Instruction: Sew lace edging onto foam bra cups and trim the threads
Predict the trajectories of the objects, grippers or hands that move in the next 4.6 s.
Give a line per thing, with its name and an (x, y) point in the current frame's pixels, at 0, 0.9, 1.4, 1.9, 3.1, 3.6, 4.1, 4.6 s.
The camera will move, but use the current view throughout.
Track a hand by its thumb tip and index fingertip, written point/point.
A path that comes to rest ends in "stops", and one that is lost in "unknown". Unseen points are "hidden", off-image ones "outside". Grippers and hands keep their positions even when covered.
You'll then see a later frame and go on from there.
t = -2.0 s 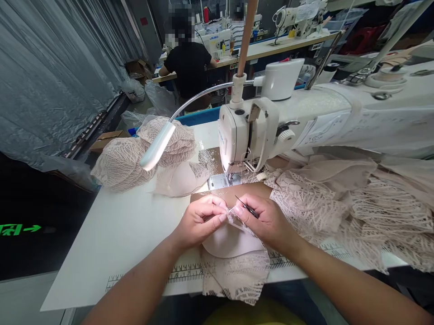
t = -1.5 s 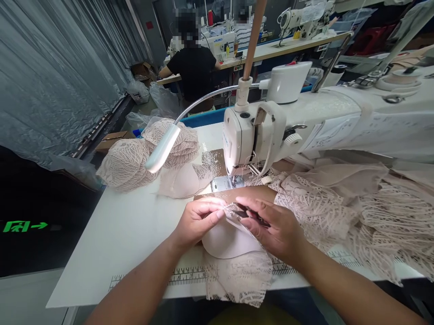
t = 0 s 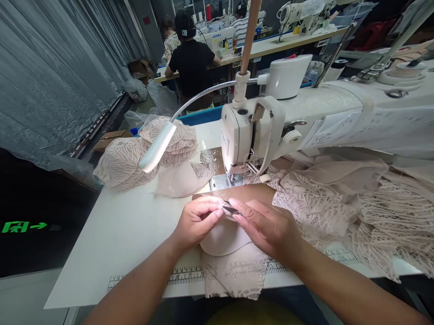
black thread snips: (233, 209) (231, 209) (230, 211) (247, 212) (232, 207) (229, 208) (248, 207) (249, 203)
left hand: (223, 213)/(232, 213) (223, 211)/(231, 216) (224, 215)/(235, 216) (227, 219)/(235, 221) (220, 210)/(228, 214) (223, 213)/(232, 217) (225, 214)/(231, 217) (223, 213)/(228, 221)
right hand: (241, 214)/(233, 200) (241, 215)/(232, 201) (245, 216)/(230, 204) (233, 216)/(243, 220) (240, 214)/(234, 198) (242, 214)/(229, 201) (238, 212)/(235, 196) (240, 205)/(248, 216)

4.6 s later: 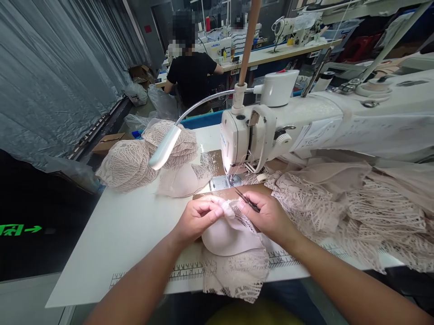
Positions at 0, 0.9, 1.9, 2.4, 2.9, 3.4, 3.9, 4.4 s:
black thread snips: (248, 200) (256, 191) stops
left hand: (223, 210)/(228, 218) (222, 212)/(222, 200) (228, 212)/(226, 215) (228, 208)/(225, 215) (224, 202)/(221, 212) (225, 208)/(224, 202) (224, 215)/(213, 221) (220, 220)/(224, 229)
right hand: (239, 202)/(247, 213) (235, 206)/(238, 215) (232, 213)/(240, 220) (230, 211)/(238, 214) (231, 209)/(236, 215) (233, 210)/(238, 216) (239, 213)/(239, 218) (245, 221)/(236, 224)

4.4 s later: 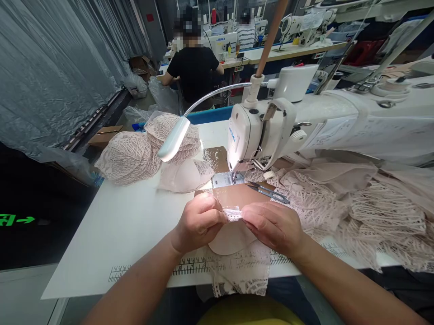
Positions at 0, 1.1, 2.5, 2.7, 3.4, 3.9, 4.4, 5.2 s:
pale pink foam bra cup with lace: (237, 246) (235, 237) (230, 220) (230, 218) (227, 209) (227, 208) (224, 210) (223, 211)
left hand: (225, 216)/(229, 225) (237, 193)/(228, 201) (235, 202)/(237, 189) (235, 203)/(237, 185) (231, 195)/(237, 182) (236, 195)/(238, 192) (234, 195)/(233, 195) (233, 195)/(231, 194)
right hand: (248, 218)/(240, 221) (251, 200)/(246, 204) (249, 197)/(239, 194) (249, 197)/(238, 191) (250, 191)/(240, 192) (249, 191)/(247, 199) (240, 189)/(242, 191) (241, 187)/(234, 185)

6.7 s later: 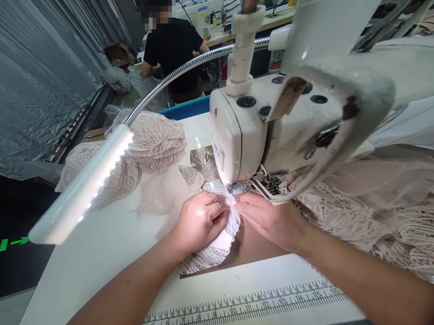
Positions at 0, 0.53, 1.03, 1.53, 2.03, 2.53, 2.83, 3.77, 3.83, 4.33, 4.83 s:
pale pink foam bra cup with lace: (217, 237) (218, 238) (218, 238) (218, 237) (218, 237) (218, 237) (218, 237) (218, 235) (218, 235) (217, 233) (209, 226)
left hand: (226, 211)/(228, 211) (227, 210)/(230, 213) (229, 210)/(229, 207) (226, 209)/(230, 213) (226, 209)/(229, 214) (227, 209)/(229, 213) (227, 209)/(230, 212) (228, 209)/(230, 210) (228, 209)/(230, 210) (226, 209)/(227, 205) (193, 214)/(174, 227)

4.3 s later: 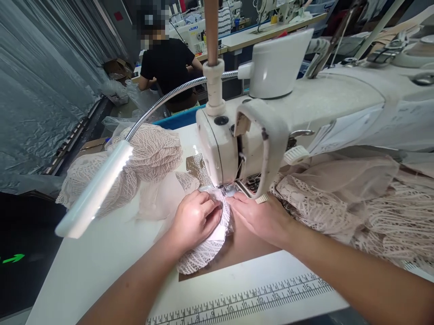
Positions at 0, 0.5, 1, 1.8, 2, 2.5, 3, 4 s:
pale pink foam bra cup with lace: (213, 235) (204, 228) (202, 228) (208, 232) (207, 231) (208, 230) (206, 227) (204, 216)
left hand: (220, 211)/(221, 207) (189, 217)/(172, 230) (202, 221)/(200, 218) (224, 225)/(229, 215) (223, 226)/(229, 217) (222, 223)/(229, 208) (222, 219)/(229, 206) (217, 215)/(229, 203)
right hand: (238, 202)/(232, 204) (230, 238)/(229, 232) (231, 244)/(229, 237) (233, 228)/(232, 230) (237, 213)/(227, 211) (240, 209)/(228, 207) (239, 207)/(228, 203) (238, 208)/(230, 209)

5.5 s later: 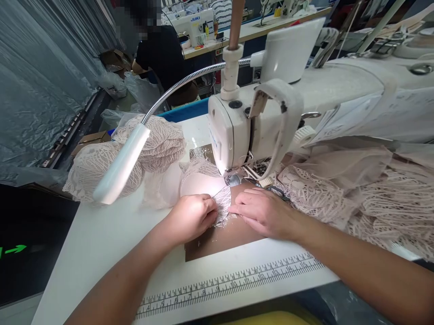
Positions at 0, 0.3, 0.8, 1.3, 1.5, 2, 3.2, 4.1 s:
left hand: (218, 211)/(213, 218) (214, 206)/(207, 215) (206, 194)/(201, 205) (206, 194)/(201, 204) (214, 205)/(214, 211) (222, 208)/(231, 196) (227, 210)/(233, 194) (224, 215)/(231, 205)
right hand: (243, 211)/(229, 211) (243, 212)/(230, 212) (241, 210)/(231, 210) (232, 227)/(223, 221) (236, 222)/(227, 217) (240, 211)/(231, 208) (238, 205)/(234, 205) (239, 225)/(230, 216)

